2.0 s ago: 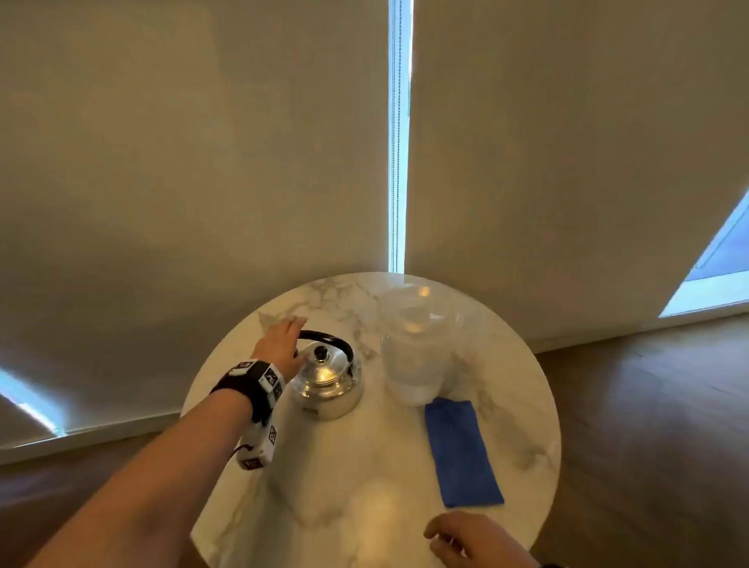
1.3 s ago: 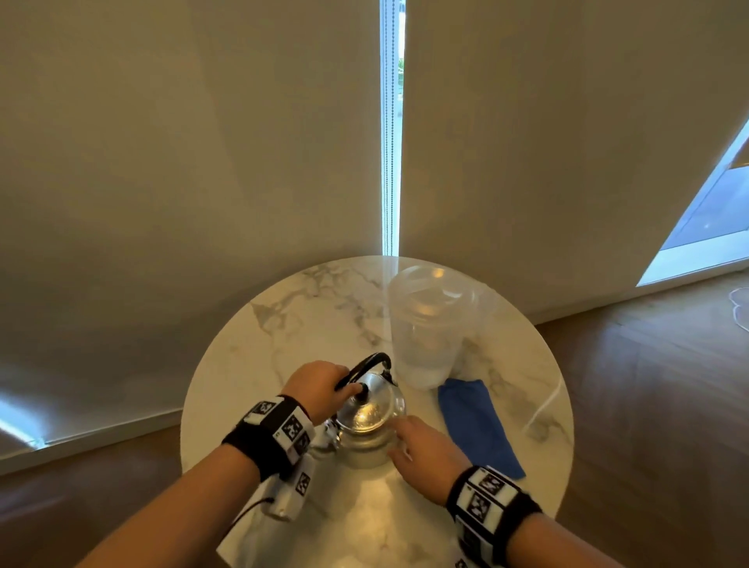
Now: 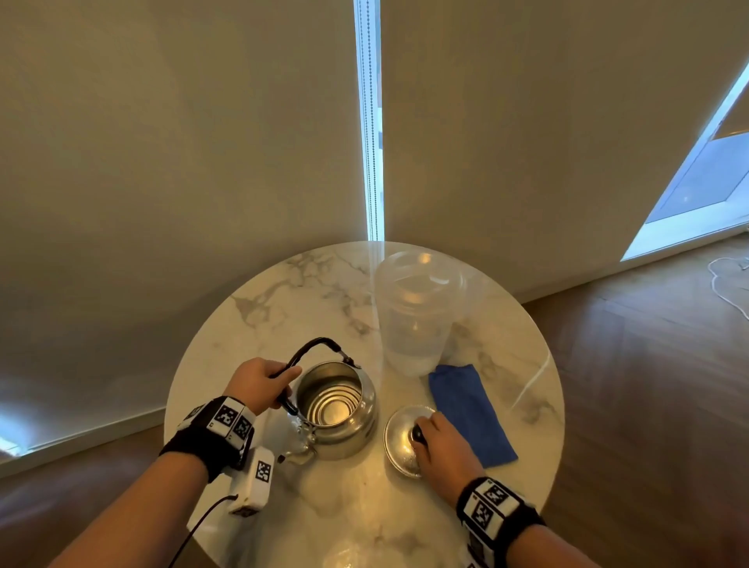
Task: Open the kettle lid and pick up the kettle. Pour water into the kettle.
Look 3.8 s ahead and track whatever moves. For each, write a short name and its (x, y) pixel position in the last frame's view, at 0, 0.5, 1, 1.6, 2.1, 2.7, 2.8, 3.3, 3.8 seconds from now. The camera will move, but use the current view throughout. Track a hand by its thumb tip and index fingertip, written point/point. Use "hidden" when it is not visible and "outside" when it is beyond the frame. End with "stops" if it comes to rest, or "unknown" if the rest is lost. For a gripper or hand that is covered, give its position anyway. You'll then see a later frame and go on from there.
clear plastic pitcher: (417, 310) (417, 310) (417, 310) (427, 307) (425, 312) (414, 328) (413, 330) (413, 329) hidden
left hand: (299, 367)/(293, 391) (296, 370)/(295, 390) (426, 359)/(383, 325) (462, 341)/(389, 318) (466, 349)/(395, 328) (470, 355)/(425, 347) (472, 355)/(424, 349) (464, 375)/(424, 361) unknown
right hand: (413, 432)/(411, 419) (410, 447)/(410, 423) (496, 272)/(495, 273) (474, 264)/(468, 278) (465, 267)/(457, 283) (413, 270)/(446, 287) (408, 275)/(443, 290) (396, 270)/(429, 285) unknown

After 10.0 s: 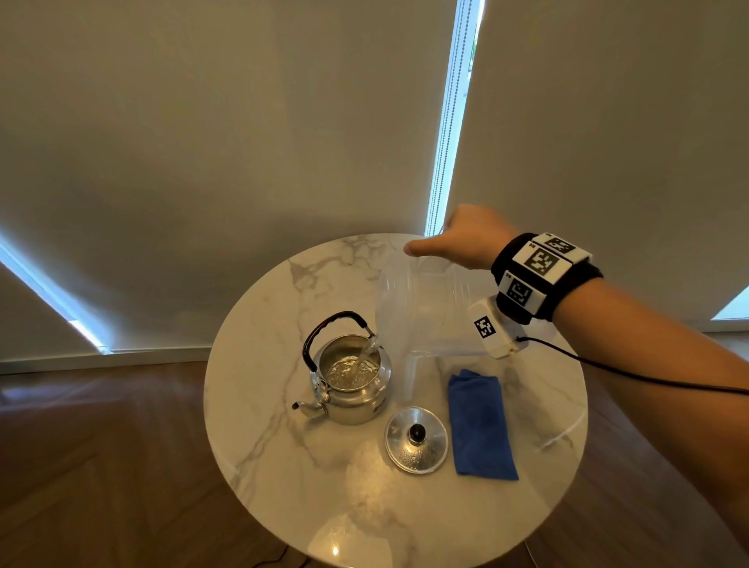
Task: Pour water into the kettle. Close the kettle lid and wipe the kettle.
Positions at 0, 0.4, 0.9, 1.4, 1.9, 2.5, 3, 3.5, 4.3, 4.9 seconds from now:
clear plastic pitcher: hidden hidden hidden hidden hidden hidden hidden hidden (460, 281) (467, 294)

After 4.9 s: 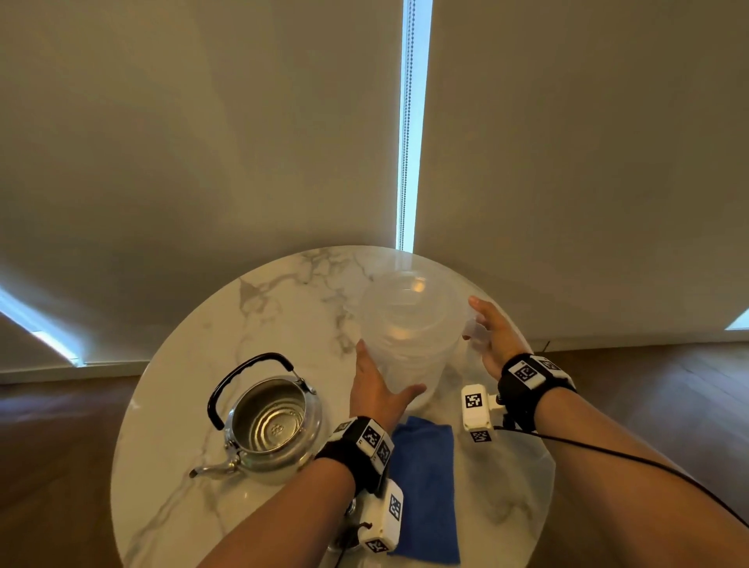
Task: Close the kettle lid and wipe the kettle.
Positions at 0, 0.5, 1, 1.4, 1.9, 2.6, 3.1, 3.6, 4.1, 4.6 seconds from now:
round silver lid with black knob: (348, 523) (348, 523) (343, 508) (323, 478) (267, 406) (268, 412) (279, 407) stops
blue cloth: (424, 491) (424, 491) (424, 491) (424, 491) (424, 491) (424, 491) (424, 491) (398, 477) (295, 409) (264, 450)
left hand: (426, 384)/(359, 335) (397, 394)/(364, 336) (214, 399)/(215, 381) (213, 402)/(222, 381) (214, 400)/(225, 374) (214, 400)/(227, 374) (214, 400)/(228, 375) (224, 392)/(236, 370) stops
right hand: (468, 298)/(460, 308) (482, 293)/(476, 311) (335, 502)/(337, 473) (310, 478)/(313, 464) (260, 416)/(262, 397) (262, 423)/(265, 404) (340, 444)/(350, 416) (396, 484)/(408, 459) (269, 438)/(296, 401) (216, 467)/(241, 420)

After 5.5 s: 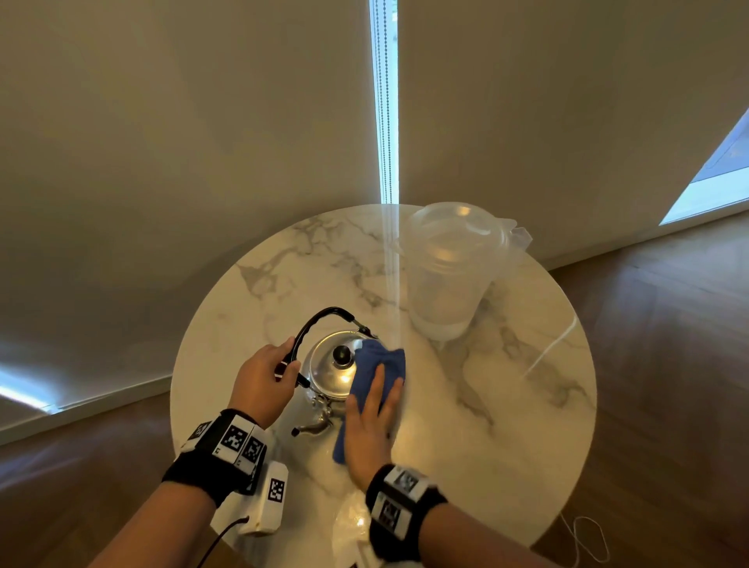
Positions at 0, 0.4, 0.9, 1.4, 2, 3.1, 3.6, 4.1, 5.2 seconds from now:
silver kettle with black handle: (343, 379) (345, 379) (345, 379) (347, 377) (346, 376) (361, 375) (372, 372) (380, 368) (347, 370)
round silver lid with black knob: (341, 363) (341, 363) (341, 363) (341, 363) (341, 363) (357, 361) (367, 359) (377, 352) (352, 359)
blue cloth: (374, 381) (379, 363) (380, 389) (346, 420) (377, 359) (421, 406) (439, 405) (443, 394) (383, 361)
left hand: (295, 360)/(295, 337) (295, 362)/(295, 336) (295, 360)/(295, 337) (296, 361)/(300, 341) (297, 362)/(304, 341) (325, 337)/(345, 321) (331, 329)/(346, 307) (367, 330)/(369, 324) (333, 330)/(343, 312)
right hand: (335, 396)/(370, 362) (375, 334)/(374, 329) (332, 463)/(348, 410) (302, 428)/(331, 401) (363, 352)/(365, 332) (424, 371)/(412, 351) (437, 373)/(426, 352) (436, 359)/(429, 335) (367, 389)/(354, 363)

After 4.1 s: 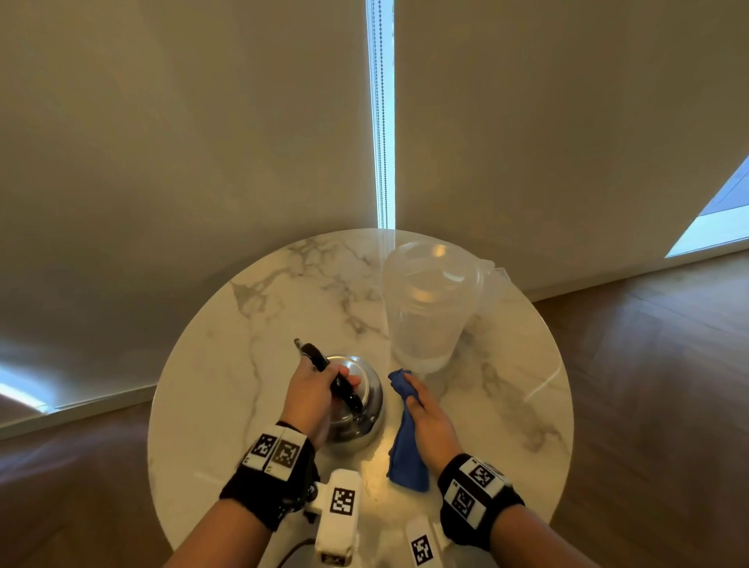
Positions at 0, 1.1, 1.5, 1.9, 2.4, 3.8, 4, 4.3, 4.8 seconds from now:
silver kettle with black handle: (346, 405) (315, 405) (318, 407) (317, 402) (320, 404) (321, 405) (319, 407) (315, 411) (308, 411)
round silver lid with black knob: (346, 388) (320, 394) stops
blue cloth: (407, 436) (350, 400) (351, 383) (347, 411) (348, 376) hidden (334, 441) (355, 426) (360, 413)
left hand: (337, 366)/(340, 360) (304, 363)/(316, 345) (308, 366)/(321, 343) (304, 366)/(317, 345) (304, 367)/(317, 344) (320, 370)/(333, 351) (316, 370)/(331, 356) (310, 366)/(324, 349) (307, 389)/(337, 385)
right hand: (408, 396)/(402, 371) (335, 424)/(323, 397) (338, 379)/(328, 360) (308, 436)/(296, 406) (341, 373)/(326, 360) unknown

